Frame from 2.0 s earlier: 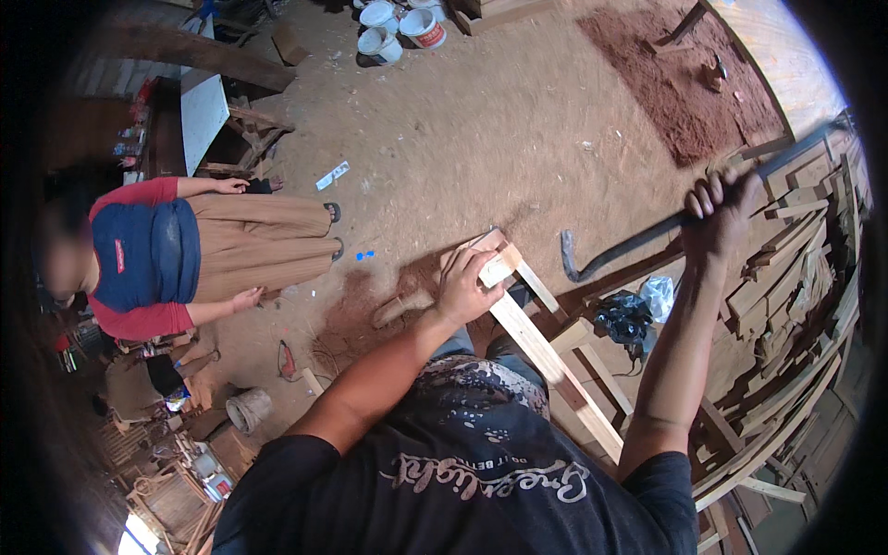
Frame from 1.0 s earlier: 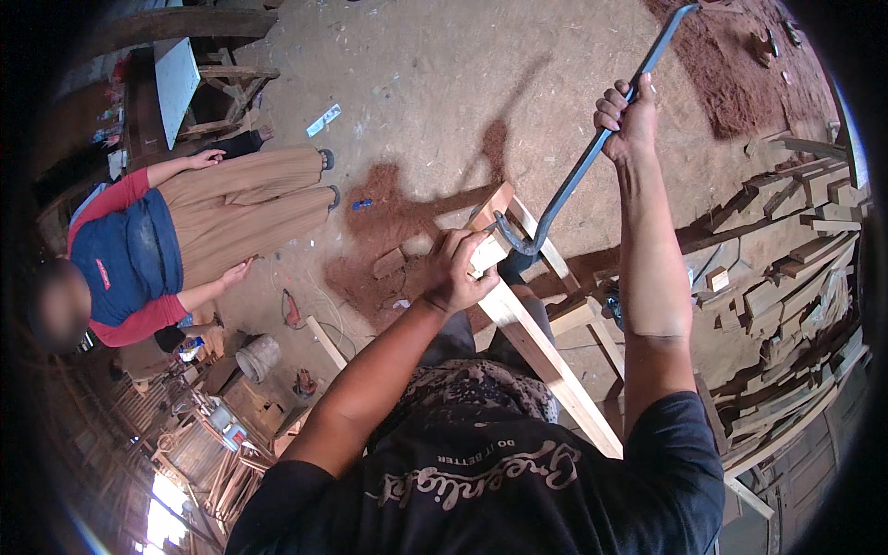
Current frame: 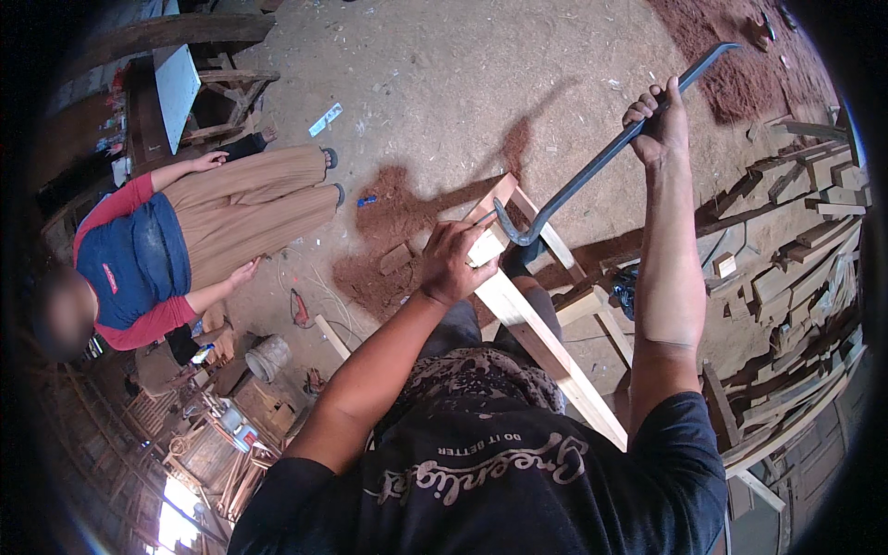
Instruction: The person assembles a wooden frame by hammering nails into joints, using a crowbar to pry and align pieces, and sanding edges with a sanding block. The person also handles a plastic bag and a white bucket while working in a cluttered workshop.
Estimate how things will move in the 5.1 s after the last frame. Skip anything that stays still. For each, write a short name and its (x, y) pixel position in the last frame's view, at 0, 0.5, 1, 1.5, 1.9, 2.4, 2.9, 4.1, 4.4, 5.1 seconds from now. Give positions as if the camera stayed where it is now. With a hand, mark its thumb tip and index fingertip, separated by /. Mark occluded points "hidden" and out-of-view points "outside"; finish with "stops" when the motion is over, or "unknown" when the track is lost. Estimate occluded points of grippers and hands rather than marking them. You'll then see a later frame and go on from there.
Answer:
steel crowbar: (613, 148) (616, 165) (626, 172) (658, 274) (688, 390) (582, 526) (423, 518) (334, 465) (383, 463) (457, 442)
small wooden block: (486, 247) (490, 251) (492, 247) (514, 241) (512, 259) (513, 280) (568, 391) (429, 442) (434, 451) (410, 423)
wooden frame: (558, 359) (551, 358) (548, 357) (568, 364) (571, 378) (586, 384) (608, 428) stops
left hand: (491, 257)/(488, 222) (495, 254)/(486, 230) (495, 258)/(491, 225) (501, 247)/(495, 219) (493, 246)/(480, 225) (510, 258)/(509, 230) (557, 343)/(581, 333) (430, 420)/(447, 422) (437, 432)/(451, 436) (405, 419)/(417, 416)
right hand: (673, 77)/(658, 93) (692, 103)/(670, 118) (707, 121)/(683, 133) (739, 330)/(722, 323) (744, 435)/(721, 427) outside outside/(416, 537) (325, 493)/(329, 486) (384, 491)/(381, 480) (453, 463)/(453, 456)

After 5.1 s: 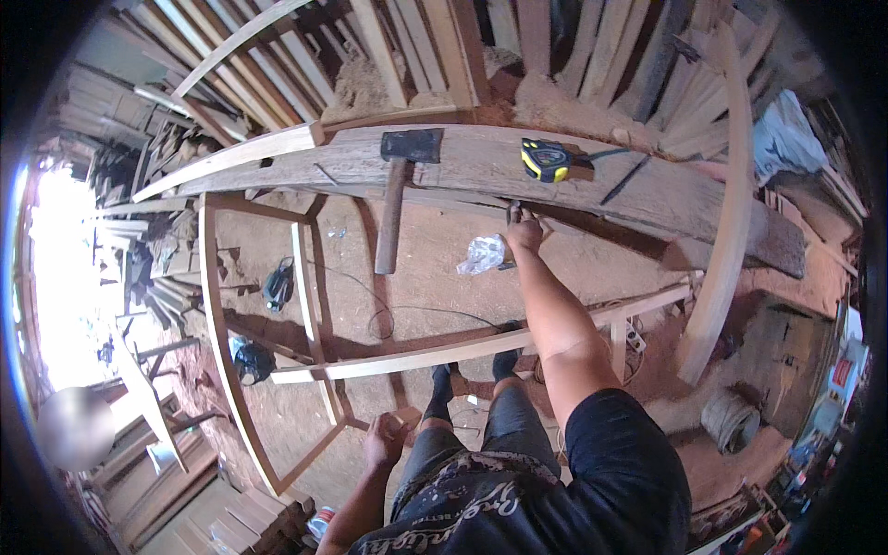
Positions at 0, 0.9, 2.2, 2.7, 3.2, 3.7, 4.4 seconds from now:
steel crowbar: (515, 215) (511, 236) stops
small wooden block: (405, 419) (663, 203) (664, 188) stops
bent nail: hidden hidden (407, 394) (214, 386) hidden hidden hidden
left hand: (409, 426)/(393, 419) (356, 256)/(373, 258) (406, 402)/(412, 396) (215, 388)/(216, 386) (234, 358)/(236, 355) (234, 355)/(233, 353) (254, 354)/(255, 352)
right hand: (511, 205)/(519, 206) (641, 218)/(680, 210) (395, 380)/(399, 379) (440, 372)/(443, 375) (377, 400)/(389, 402) (373, 407)/(387, 410) (368, 402)/(379, 404)

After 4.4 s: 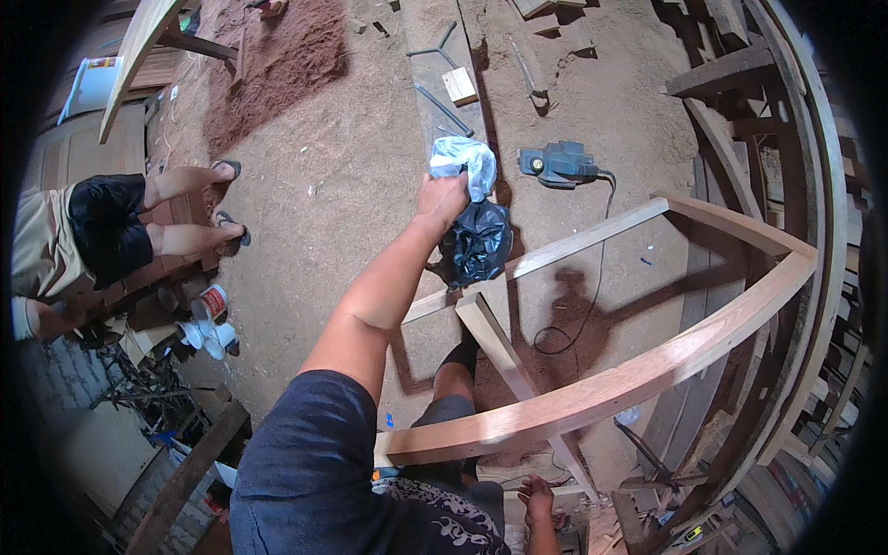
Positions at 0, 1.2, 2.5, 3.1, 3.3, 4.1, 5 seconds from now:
hatchet with wooden handle: (705, 510) (705, 510) (705, 510) (705, 510) (705, 510) (705, 510) (615, 533)
few steel nails: hidden hidden outside outside outside (514, 552) (306, 484)
left hand: (463, 191)/(462, 187) (448, 145)/(445, 142) outside outside outside (519, 554)/(517, 550) (300, 486)/(302, 477)
right hand: (535, 478)/(530, 476) (511, 476)/(510, 472) outside outside outside (682, 532)/(678, 497) (633, 514)/(630, 511)

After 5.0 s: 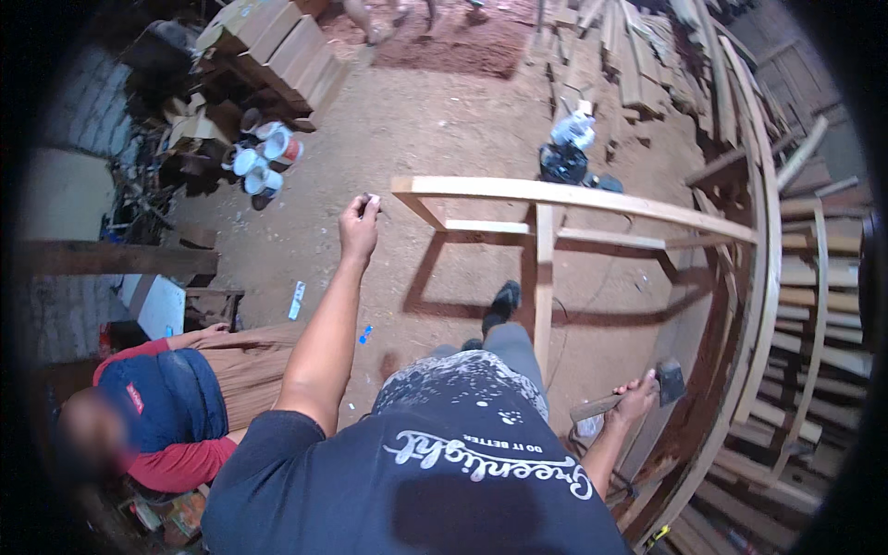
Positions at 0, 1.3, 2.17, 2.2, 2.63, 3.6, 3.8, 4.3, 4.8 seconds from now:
hatchet with wooden handle: (635, 395) (464, 146) (420, 116) (419, 115) (414, 115) (423, 137) (423, 134) (425, 129) (429, 124)
wooden frame: (583, 197) (548, 202) (542, 207) (542, 207) (541, 208) (548, 204) (552, 203) (565, 188) (568, 189)
few steel nails: (377, 208) (403, 181) (406, 181) (406, 182) (409, 182) (410, 178) (409, 177) (408, 162) (411, 166)
left hand: (377, 200)/(379, 201) (405, 181)/(409, 188) (405, 182)/(409, 186) (405, 182)/(409, 186) (409, 182)/(413, 187) (410, 177)/(414, 187) (410, 177)/(414, 185) (410, 161)/(417, 174) (414, 165)/(415, 175)
right hand: (652, 369)/(645, 376) (450, 160)/(471, 170) (422, 123)/(437, 132) (422, 123)/(436, 132) (415, 125)/(427, 130) (424, 145)/(435, 154) (423, 141)/(435, 154) (419, 136)/(433, 145) (424, 127)/(436, 137)

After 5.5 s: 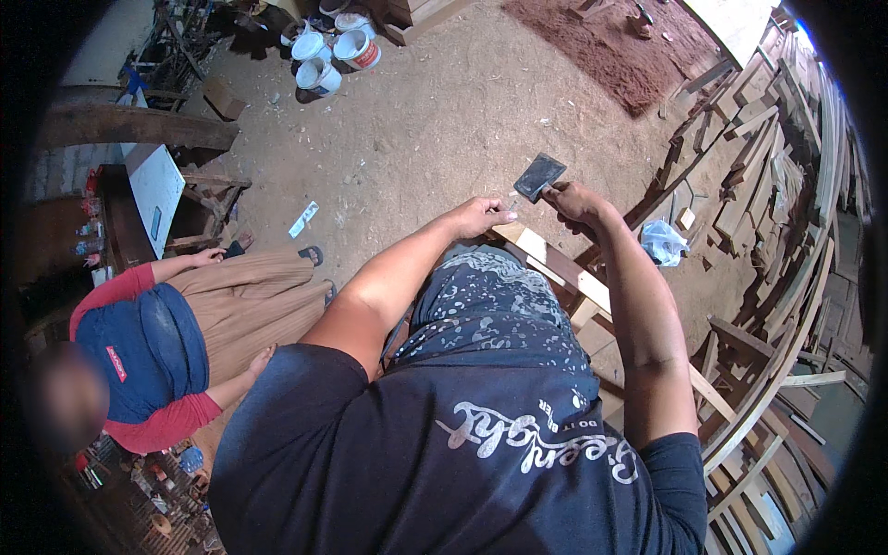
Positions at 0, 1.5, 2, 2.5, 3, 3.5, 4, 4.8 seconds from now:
hatchet with wooden handle: (555, 194) (566, 203) (595, 263) (588, 272) (500, 276) (495, 277) (508, 272) (577, 284)
wooden frame: (629, 314) (635, 309) (637, 307) (627, 313) (625, 312) (622, 313) (622, 316) (605, 338)
few steel nails: (509, 208) hidden hidden (516, 205) hidden hidden hidden (470, 222)
left hand: (515, 217)/(507, 219) (518, 211)/(511, 213) (487, 210)/(493, 216) (517, 212)/(496, 210) (517, 216)/(496, 212) (517, 219)/(501, 214) (516, 221)/(503, 216) (471, 220)/(475, 217)
right hand: (544, 190)/(548, 200) (547, 199)/(557, 207) (578, 266)/(595, 262) (574, 274)/(591, 270) (490, 251)/(482, 260) (486, 255)/(477, 262) (500, 247)/(491, 254) (566, 280)/(573, 275)

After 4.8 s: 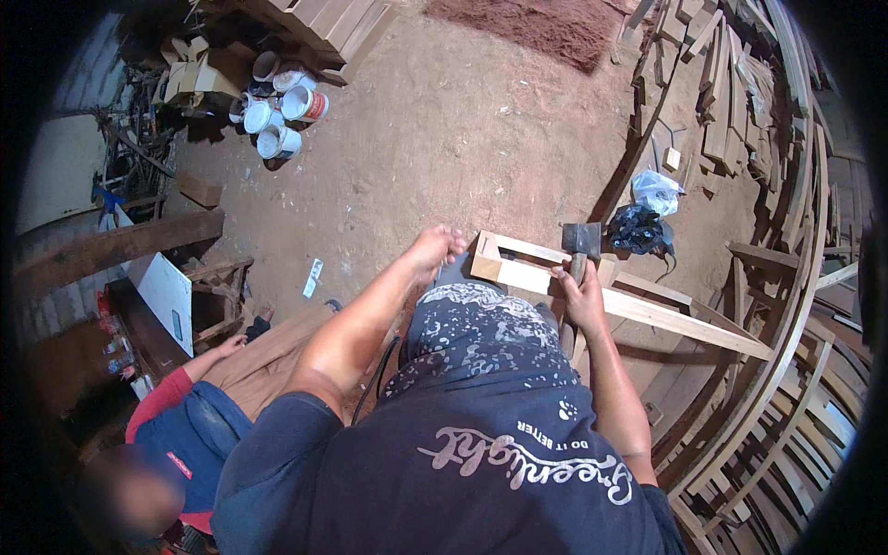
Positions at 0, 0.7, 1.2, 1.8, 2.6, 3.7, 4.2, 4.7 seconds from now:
hatchet with wooden handle: (577, 271) (573, 282) (570, 280) (547, 232) (593, 287) (619, 519) (653, 510) (644, 513)
wooden frame: (627, 307) (625, 324) (624, 324) (628, 324) (682, 319) stops
few steel nails: (458, 244) (477, 237) (482, 242) (483, 247) hidden hidden hidden hidden
left hand: (457, 242)/(461, 238) (480, 239)/(482, 236) (486, 246)/(484, 251) (487, 248)/(482, 250) (557, 298)/(562, 291) (558, 384)/(560, 370) (541, 368)/(534, 350) (531, 374)/(518, 356)
right hand: (565, 271)/(571, 263) (560, 288)/(565, 280) (558, 285)/(566, 276) (529, 242)/(543, 224) (571, 300)/(590, 285) (624, 510)/(620, 519) (650, 508)/(656, 512) (642, 509)/(645, 514)

